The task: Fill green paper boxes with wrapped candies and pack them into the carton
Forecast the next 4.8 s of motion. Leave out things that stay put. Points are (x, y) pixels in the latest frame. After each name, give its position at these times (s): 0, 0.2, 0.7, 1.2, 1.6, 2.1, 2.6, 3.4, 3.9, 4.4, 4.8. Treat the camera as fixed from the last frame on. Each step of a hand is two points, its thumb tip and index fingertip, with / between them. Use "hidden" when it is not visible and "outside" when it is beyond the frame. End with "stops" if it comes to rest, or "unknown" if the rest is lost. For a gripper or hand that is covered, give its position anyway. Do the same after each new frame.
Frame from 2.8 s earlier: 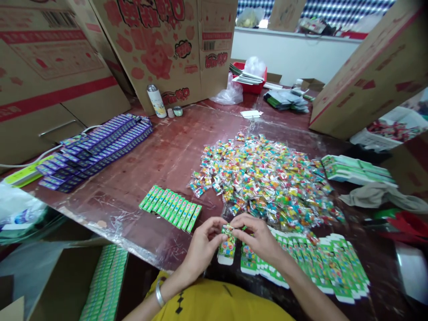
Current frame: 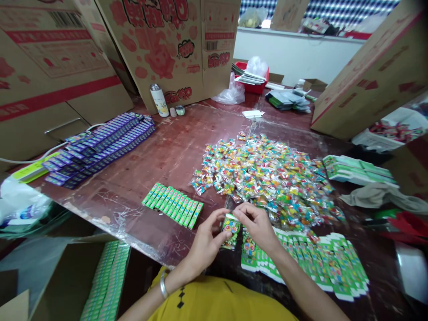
green paper box: (230, 232) (228, 229) (215, 225) (198, 218) (199, 218) (201, 219) (190, 217) hidden hidden hidden hidden
row of filled green boxes: (173, 205) (173, 205) (173, 205) (178, 207) (180, 208) (180, 209) (164, 214) (92, 292) (121, 271) (109, 277) (55, 298)
left hand: (231, 233)/(230, 213) (229, 230)/(227, 217) (210, 223)/(206, 207) (165, 195)/(157, 186) (168, 194)/(164, 179) (168, 194)/(157, 179) (151, 204)/(139, 202) (93, 298)/(99, 297) (124, 282)/(128, 283) (98, 295)/(97, 298) (106, 241)/(107, 232)
right hand: (235, 214)/(236, 221) (227, 241)/(227, 219) (217, 238)/(216, 211) (195, 233)/(202, 205) (197, 232)/(203, 203) (202, 231)/(210, 198) (184, 217)/(192, 215) (94, 269)/(98, 261) (126, 255)/(128, 249) (52, 273)/(51, 259) (176, 200)/(178, 190)

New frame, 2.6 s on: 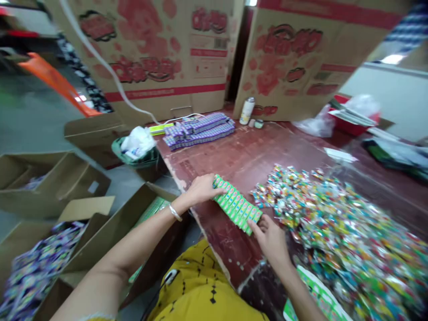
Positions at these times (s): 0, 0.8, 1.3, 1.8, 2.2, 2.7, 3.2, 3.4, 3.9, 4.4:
row of filled green boxes: (236, 205) (146, 225) (161, 223) (156, 222) (150, 216) hidden hidden hidden hidden hidden
green paper box: hidden hidden hidden hidden hidden (304, 296) (296, 286) (298, 265) (293, 263) (295, 249)
left hand: (225, 190)/(214, 183) (144, 229)/(146, 231) (159, 233)/(160, 236) (146, 229)/(143, 231) (185, 198)/(185, 192) (295, 315)/(310, 282) (289, 307)/(303, 266) (302, 288)/(291, 247) (302, 261)/(305, 257) (299, 247)/(299, 247)
right hand: (249, 218)/(252, 221) (154, 210)/(157, 206) (168, 213)/(170, 210) (141, 196)/(143, 187) (270, 203)/(269, 195) outside/(330, 311) (307, 288)/(305, 296) (304, 277)/(304, 284) (298, 276)/(300, 248) (304, 261)/(304, 247)

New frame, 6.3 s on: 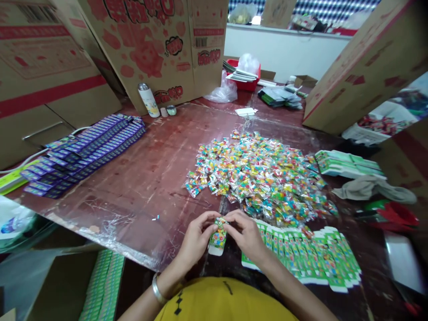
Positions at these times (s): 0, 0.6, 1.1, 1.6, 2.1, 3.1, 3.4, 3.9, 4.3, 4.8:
green paper box: (218, 235) (222, 218) (229, 222) (203, 223) (209, 218) (214, 231) (183, 209) (150, 196) stops
fanned stack of flat green boxes: (303, 255) (303, 255) (303, 255) (303, 255) (303, 255) (303, 255) (303, 255) (298, 249) (289, 250) (261, 249)
wrapped candy: hidden (275, 203) (239, 210) hidden hidden hidden hidden hidden hidden hidden
left hand: (218, 226)/(221, 216) (221, 227)/(219, 212) (230, 234)/(231, 219) (205, 227)/(204, 219) (208, 223)/(205, 208) (213, 231)/(214, 213) (185, 208)/(187, 199) (188, 200)/(187, 187) (282, 291)/(299, 268) (256, 289)/(275, 266)
right hand: (224, 224)/(222, 223) (275, 205)/(273, 204) (240, 209)/(241, 214) (224, 197)/(220, 197) (212, 212)/(210, 208) (216, 212)/(218, 220) (243, 209)/(240, 204) (272, 244)/(278, 236) (336, 243)/(348, 233) (291, 245)/(310, 237)

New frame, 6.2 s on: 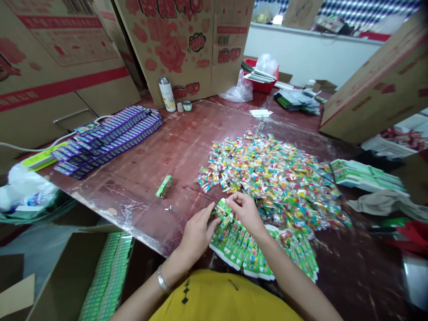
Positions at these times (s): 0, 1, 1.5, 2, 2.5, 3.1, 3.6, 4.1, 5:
green paper box: (223, 214) (224, 225) (228, 217) (228, 249) (215, 246) (203, 229) (197, 220) (197, 207) (210, 207)
wrapped candy: hidden hidden hidden hidden hidden hidden (210, 182) (225, 184) hidden
left hand: (220, 222)/(217, 204) (224, 225)/(231, 224) (225, 214)/(227, 210) (225, 235)/(226, 214) (218, 232)/(212, 221) (207, 222)/(209, 204) (194, 210)/(189, 207) (198, 215)/(199, 212) (214, 216)/(205, 192)
right hand: (225, 200)/(228, 205) (230, 219)/(234, 218) (232, 215)/(234, 226) (233, 223)/(226, 219) (225, 216)/(225, 211) (212, 206)/(216, 214) (204, 192)/(208, 186) (227, 181)/(228, 185) (222, 198)/(215, 194)

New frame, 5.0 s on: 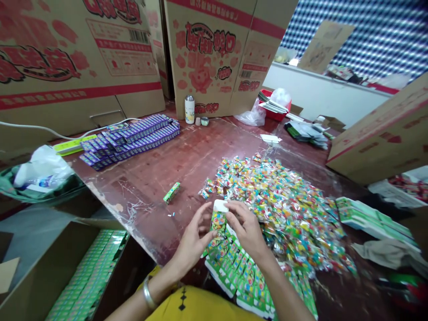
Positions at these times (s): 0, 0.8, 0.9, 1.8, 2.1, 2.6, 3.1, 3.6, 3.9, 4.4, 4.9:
green paper box: (218, 221) (218, 233) (220, 232) (186, 197) (179, 190) (176, 194) stops
green paper box: hidden hidden hidden (212, 240) (212, 240) (218, 235) (222, 229) (222, 226) (223, 226) (224, 238) (221, 242)
left hand: (218, 231)/(213, 205) (220, 234)/(217, 219) (220, 235)/(220, 217) (189, 199)/(185, 199) (180, 191)/(174, 187) (215, 248)/(217, 228) (226, 240)/(232, 226) (223, 229)/(225, 228) (221, 228)/(214, 209) (222, 234)/(224, 225) (220, 235)/(219, 223)
right hand: (229, 215)/(223, 209) (224, 219)/(226, 219) (224, 217)/(227, 220) (224, 228)/(231, 203) (236, 230)/(234, 223) (229, 227)/(231, 232) (227, 235)/(223, 222) (226, 232)/(229, 226) (230, 224)/(231, 216) (228, 226)/(229, 231) (224, 222)/(228, 225)

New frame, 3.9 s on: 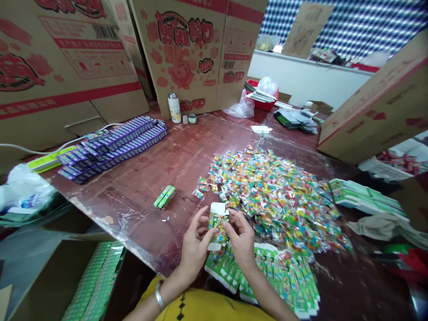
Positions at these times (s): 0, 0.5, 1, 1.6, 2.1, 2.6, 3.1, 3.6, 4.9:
green paper box: (217, 226) (218, 238) (215, 242) (206, 240) (181, 224) (198, 225) (207, 221) (216, 228) (182, 206)
left hand: (216, 227)/(207, 208) (217, 233)/(219, 223) (215, 234)/(213, 222) (204, 229)/(202, 223) (181, 232)/(181, 221) (198, 235)/(202, 219) (208, 229)/(202, 204) (218, 237)/(214, 220) (186, 208)/(182, 208)
right hand: (225, 222)/(226, 213) (223, 224)/(225, 229) (218, 221)/(222, 223) (212, 220)/(209, 216) (203, 198)/(199, 195) (215, 217)/(200, 216) (225, 209)/(220, 206) (221, 218)/(223, 223) (207, 237)/(213, 201)

